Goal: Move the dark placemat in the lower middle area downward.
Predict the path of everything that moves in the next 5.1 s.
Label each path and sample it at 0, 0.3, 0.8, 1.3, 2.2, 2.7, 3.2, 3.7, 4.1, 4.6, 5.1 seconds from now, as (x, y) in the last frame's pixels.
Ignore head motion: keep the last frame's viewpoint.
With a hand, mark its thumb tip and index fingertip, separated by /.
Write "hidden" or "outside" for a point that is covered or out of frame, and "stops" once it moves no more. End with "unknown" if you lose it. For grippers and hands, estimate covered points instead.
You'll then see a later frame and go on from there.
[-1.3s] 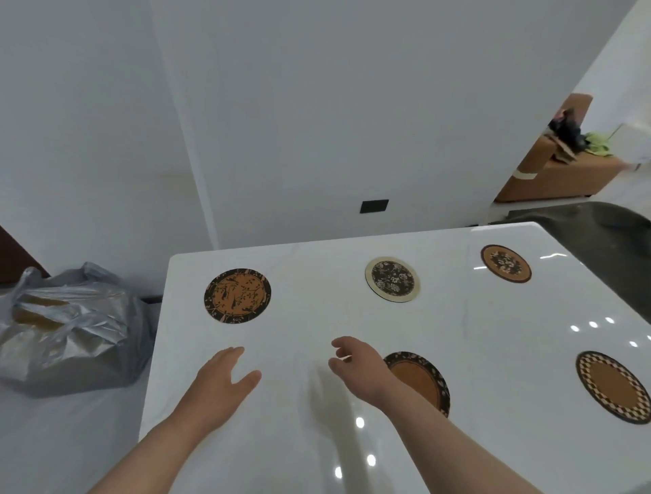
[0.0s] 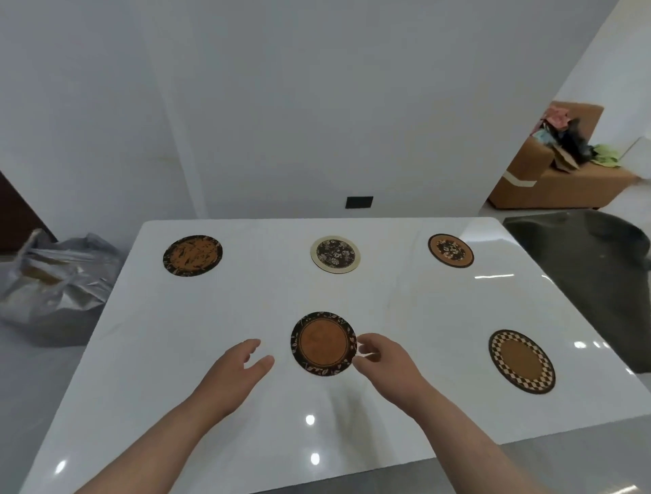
round brown placemat with dark leaf-patterned border: (323, 343) (323, 343) (323, 343) (327, 342) (305, 349) (253, 356) (167, 370) (149, 387) (163, 395) stops
left hand: (271, 353)/(260, 335) (299, 354)/(282, 337) (300, 344)/(286, 339) (301, 349)/(295, 348) (270, 350)/(264, 353) (208, 361)/(207, 365) (120, 374)/(117, 376) (105, 396)/(106, 390) (119, 404)/(118, 395) (126, 428)/(141, 361) (126, 421)/(142, 360)
right hand: (356, 356)/(353, 342) (371, 343)/(367, 327) (361, 333)/(361, 322) (355, 339)/(353, 338) (339, 333)/(343, 340) (291, 337)/(298, 345) (212, 353)/(212, 361) (196, 377)/(190, 377) (208, 386)/(204, 386) (196, 414)/(207, 356) (193, 413)/(202, 359)

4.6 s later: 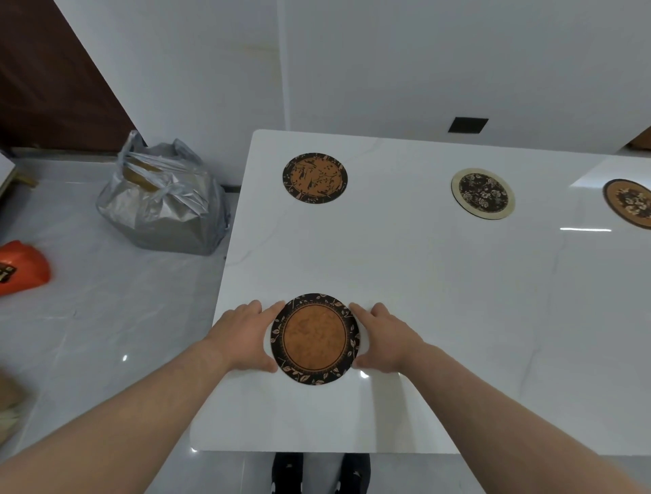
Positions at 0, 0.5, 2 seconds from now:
right hand: (350, 363)/(351, 301) (346, 362)/(346, 303) (334, 373)/(339, 308)

